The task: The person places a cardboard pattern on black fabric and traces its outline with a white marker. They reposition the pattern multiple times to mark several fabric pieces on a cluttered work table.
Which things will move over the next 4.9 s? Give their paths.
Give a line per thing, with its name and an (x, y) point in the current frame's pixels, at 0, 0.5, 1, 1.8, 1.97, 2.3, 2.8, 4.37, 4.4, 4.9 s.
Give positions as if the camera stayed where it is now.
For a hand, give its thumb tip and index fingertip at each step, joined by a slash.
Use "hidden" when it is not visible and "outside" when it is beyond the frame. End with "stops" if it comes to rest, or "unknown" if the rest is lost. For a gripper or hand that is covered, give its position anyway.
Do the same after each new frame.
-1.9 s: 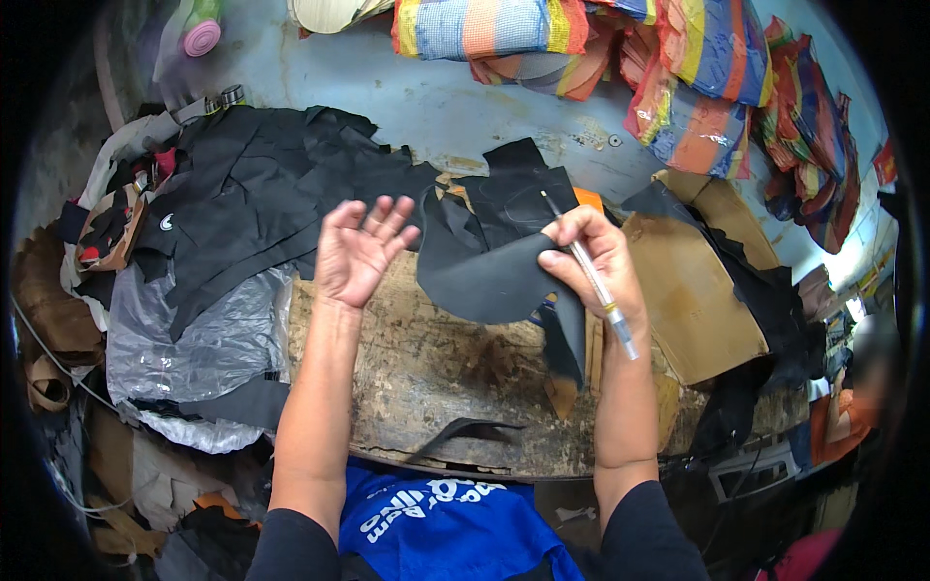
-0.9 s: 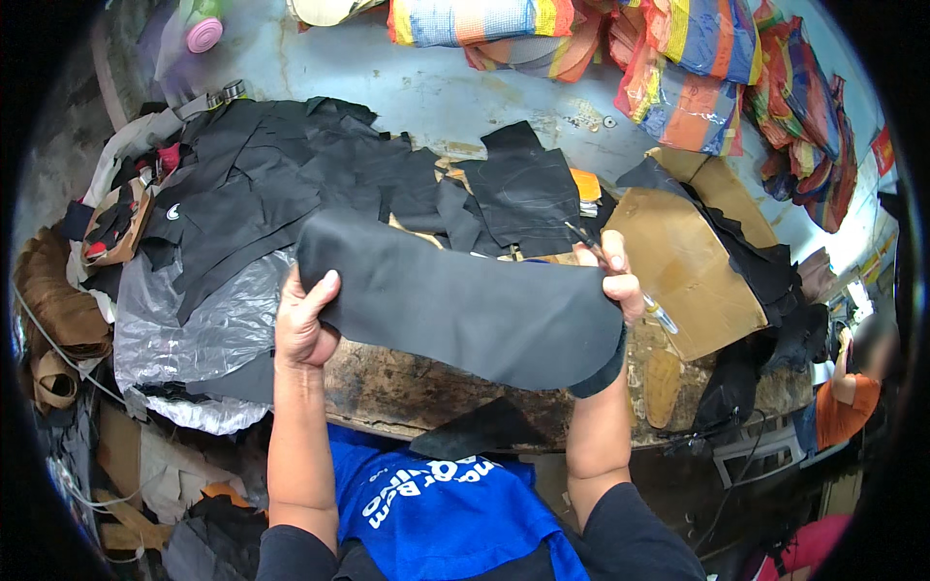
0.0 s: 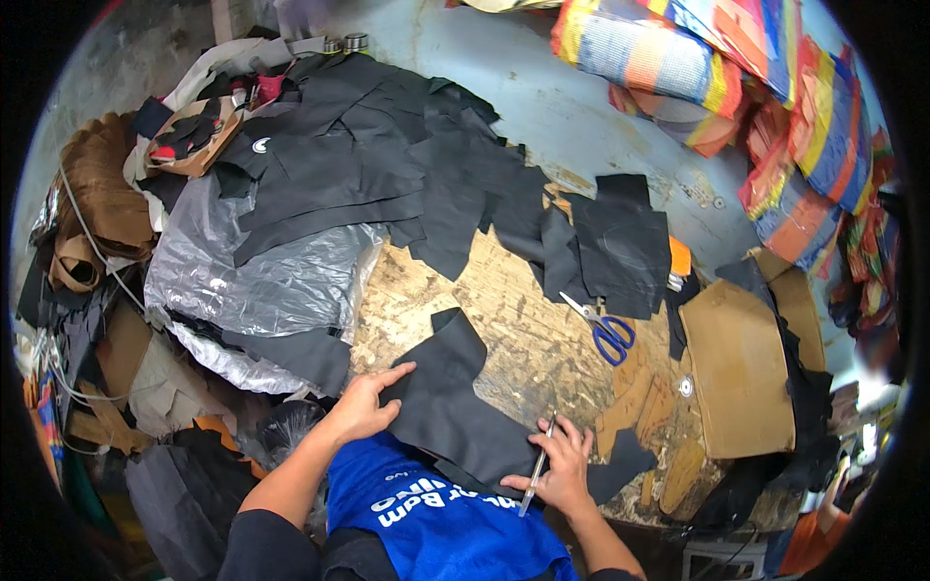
white marker pen: (538, 468) (521, 454) (473, 416) (308, 357) (329, 362) (430, 451) (607, 425) (590, 437) stops
long rounded black fabric piece: (450, 404) (462, 383) (466, 176) stops
notched black fabric piece: (298, 356) (298, 356) (298, 356) (252, 313) (258, 320) (323, 410) (490, 420) (480, 472) (481, 472) (573, 421)
wide tapered black fabric piece: hidden hidden hidden hidden hidden hidden (268, 340) (465, 398) (466, 399) (474, 415)
clear plastic bag: (262, 288) (262, 288) (268, 283) (258, 261) (255, 278) stops
left hand: (397, 404)/(416, 364) (398, 344)/(423, 302) (268, 326)/(262, 291) (248, 236)/(232, 231) (222, 296)/(222, 316) (286, 374)/(321, 379) (228, 351)/(242, 349) (373, 355)/(371, 342) (374, 358)/(373, 344) (403, 389)/(393, 361)
right hand: (505, 479)/(536, 442) (510, 424)/(515, 419) (465, 436)/(458, 394) (317, 362)/(300, 352) (329, 357)/(311, 353) (410, 452)/(403, 452) (584, 407)/(604, 397) (582, 421)/(602, 414) (586, 420)/(603, 415) (576, 427)/(599, 427)

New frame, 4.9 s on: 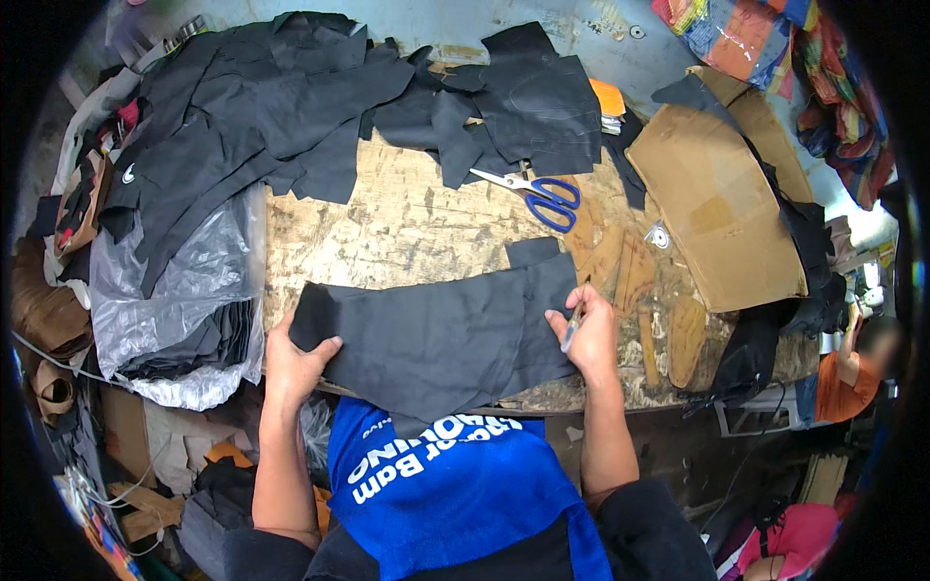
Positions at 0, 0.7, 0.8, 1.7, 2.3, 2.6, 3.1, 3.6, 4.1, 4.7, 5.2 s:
white marker pen: (573, 325) (563, 325) (564, 323) (453, 201) (669, 232) (596, 308) (628, 318) (591, 336) (589, 381) (527, 380) (513, 330)
curved cardboard pattern: (634, 270) (634, 270) (634, 270) (634, 270) (634, 270) (634, 270) (634, 270) (597, 277) (470, 320) (412, 355) (407, 353)
notched black fabric piece: (535, 312) (540, 261) (541, 257) (385, 234) (396, 203) (402, 188) stops
wide tapered black fabric piece: (421, 341) (432, 339) (425, 337) (353, 179) (342, 214) (407, 290) (437, 325) (437, 334) (423, 356) stops
left hand: (337, 342)/(318, 316) (338, 344)/(313, 317) (337, 342)/(316, 317) (258, 189)/(254, 179) (158, 234)/(180, 219) (243, 290)/(259, 283) (331, 338)/(327, 327) (329, 349)/(305, 313) (400, 398)/(390, 372) (442, 425)/(438, 383) (443, 420)/(435, 381)
right hand: (545, 317)/(572, 309) (549, 314)/(561, 314) (549, 309)/(562, 311) (441, 193)/(455, 181) (601, 166)/(640, 178) (560, 257)/(577, 257) (620, 291)/(630, 290) (585, 324)/(588, 302) (558, 339)/(565, 317) (507, 362)/(501, 347) (467, 338)/(462, 328)

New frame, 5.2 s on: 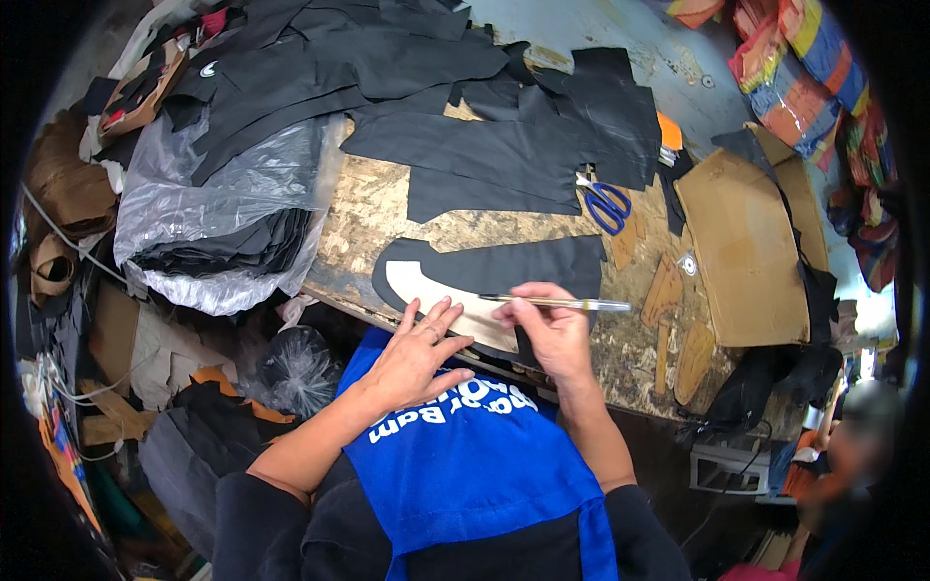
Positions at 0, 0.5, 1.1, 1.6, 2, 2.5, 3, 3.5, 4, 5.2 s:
white marker pen: (559, 302) (458, 250) (412, 225) (437, 235) (457, 245) (550, 294) (570, 348) (466, 303) (633, 349) (657, 333)
curved cardboard pattern: (450, 305) (403, 278) (415, 307) (403, 278) (406, 278) (447, 299) (450, 298) (450, 295) (450, 300) (588, 282)
left hand: (467, 378)/(468, 339) (460, 365)/(460, 338) (465, 369)/(469, 333) (464, 373)/(472, 332) (462, 373)/(471, 333) (459, 372)/(474, 331) (458, 364)/(472, 310) (434, 353)/(454, 250) (431, 358)/(458, 309) (537, 276)/(530, 258)
right hand: (517, 299)/(513, 291) (422, 274)/(426, 280) (386, 249)/(398, 254) (410, 244)/(414, 245) (426, 250)/(430, 253) (515, 288)/(517, 293) (527, 349)/(531, 352) (432, 313)/(432, 307) (595, 337)/(587, 335) (599, 293)/(626, 265)

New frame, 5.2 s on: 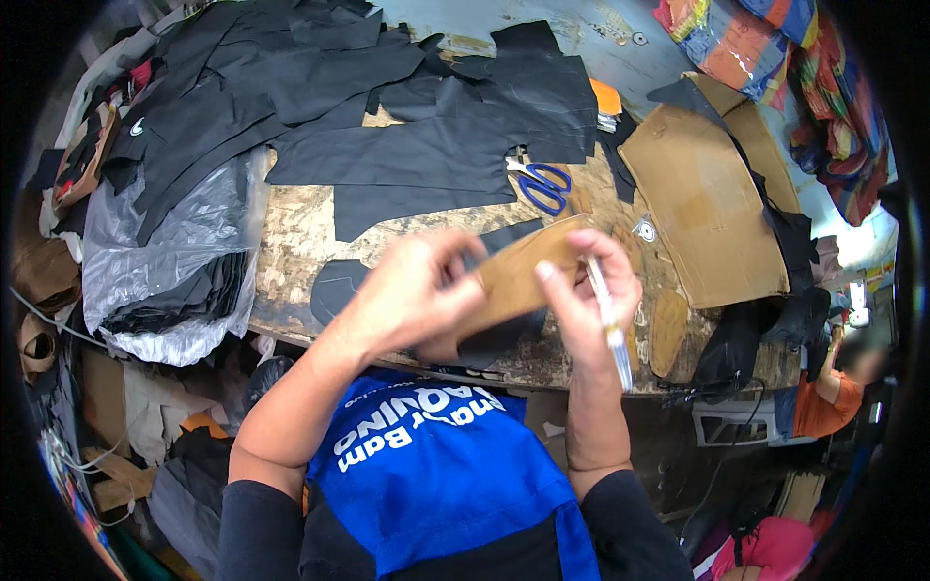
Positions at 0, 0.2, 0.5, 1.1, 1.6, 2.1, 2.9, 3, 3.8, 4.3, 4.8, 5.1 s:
white marker pen: (607, 317) (569, 291) (549, 283) (553, 287) (510, 265) (459, 242) (593, 236) (599, 241) (584, 259) (488, 273) (484, 250) (497, 251)
curved cardboard pattern: (516, 276) (493, 259) (465, 268) (470, 268) (445, 266) (507, 263) (468, 265) (469, 266) (508, 268) (505, 263) (515, 265) (514, 263)
left hand: (463, 278)/(455, 260) (467, 292)/(457, 250) (502, 363)/(496, 304) (508, 365)/(498, 301) (509, 366)/(499, 305) (510, 366)/(496, 308) (506, 365)/(500, 281) (506, 365)/(499, 282) (510, 264)/(492, 243) (505, 225)/(492, 263) (498, 222)/(484, 259) (498, 217)/(481, 258)
right hand: (536, 284)/(560, 249) (523, 255)/(553, 244) (516, 268)/(545, 253) (531, 270)/(546, 254) (471, 269)/(466, 268) (420, 266)/(431, 274) (546, 232)/(543, 241) (559, 237)/(553, 244) (557, 253)/(554, 260) (445, 280)/(444, 279) (446, 274)/(452, 281) (461, 268)/(462, 272)

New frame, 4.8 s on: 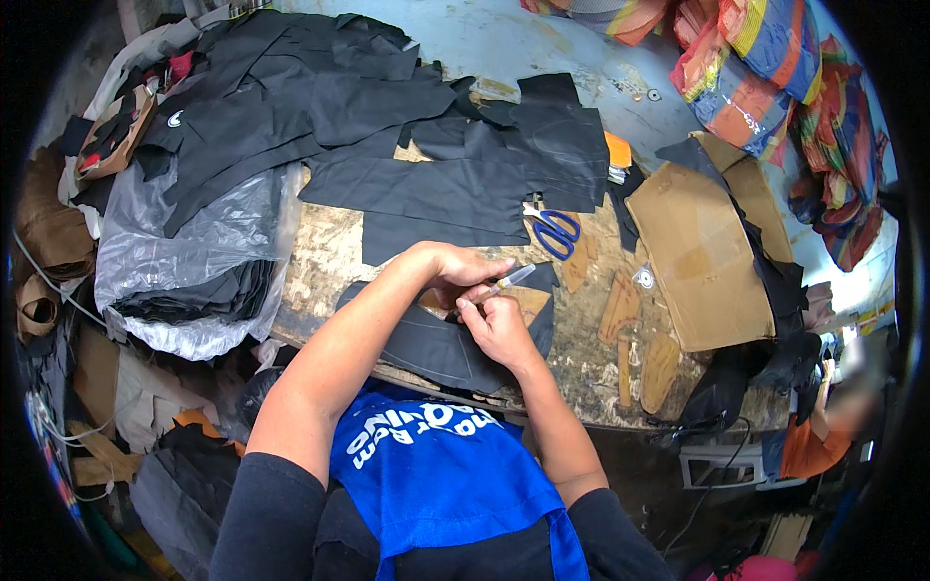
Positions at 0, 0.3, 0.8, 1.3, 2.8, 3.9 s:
white marker pen: (497, 286) (509, 288) (588, 297) (561, 299) (570, 357) (530, 346)
curved cardboard pattern: (523, 302) (523, 300) (478, 320) (380, 321) (402, 337) (400, 349)
left hand: (512, 262)/(495, 294) (513, 257)/(493, 293) (500, 384)/(500, 342) (388, 381)/(382, 335) (412, 402)/(406, 353) (400, 406)/(402, 369)
right hand: (461, 305)/(465, 312) (476, 301)/(476, 304) (552, 285)/(549, 286) (520, 289)/(521, 293) (526, 339)/(524, 336) (486, 343)/(484, 348)

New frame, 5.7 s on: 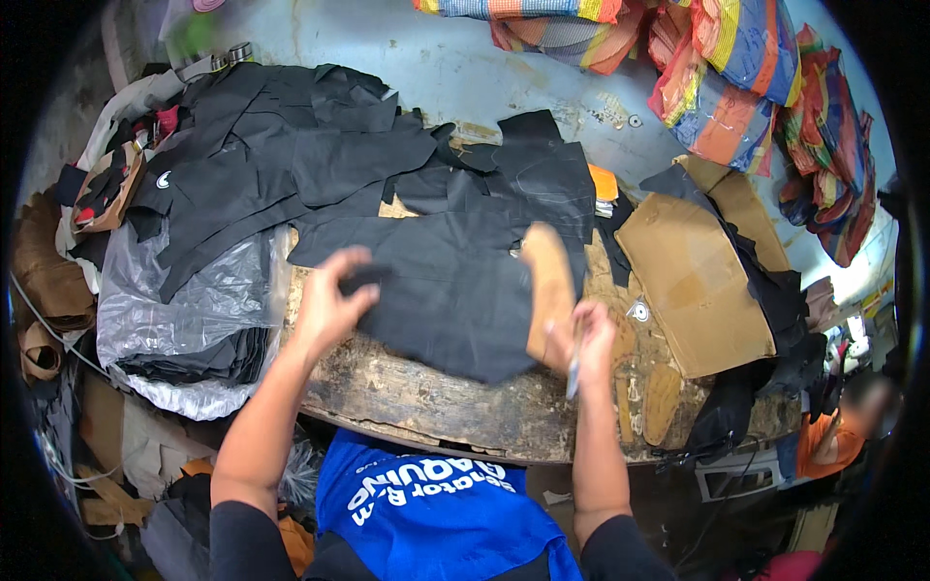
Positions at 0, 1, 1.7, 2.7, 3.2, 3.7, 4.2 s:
white marker pen: (575, 363) (569, 282) (569, 282) (568, 286) (532, 358) (573, 379) (509, 402)
curved cardboard pattern: (549, 290) (584, 255) (584, 254) (593, 240) (505, 280) (546, 329) (475, 348)
notched black fabric piece: (363, 237) (344, 203) (337, 191) (430, 348) (416, 342) (423, 341) (405, 339)
wide tapered black fabric piece: (450, 302) (502, 240) stops
left hand: (372, 296)/(359, 262) (329, 115)/(359, 85) (344, 95)/(367, 83) (344, 331)/(325, 297) (328, 321)/(321, 300) (452, 440)/(440, 384) (424, 401)/(421, 375)
right hand: (545, 323)/(572, 311) (568, 269)/(586, 266) (567, 268)/(584, 263) (582, 267)/(594, 258) (518, 325)/(543, 319) (546, 349)/(572, 340) (476, 368)/(509, 352)

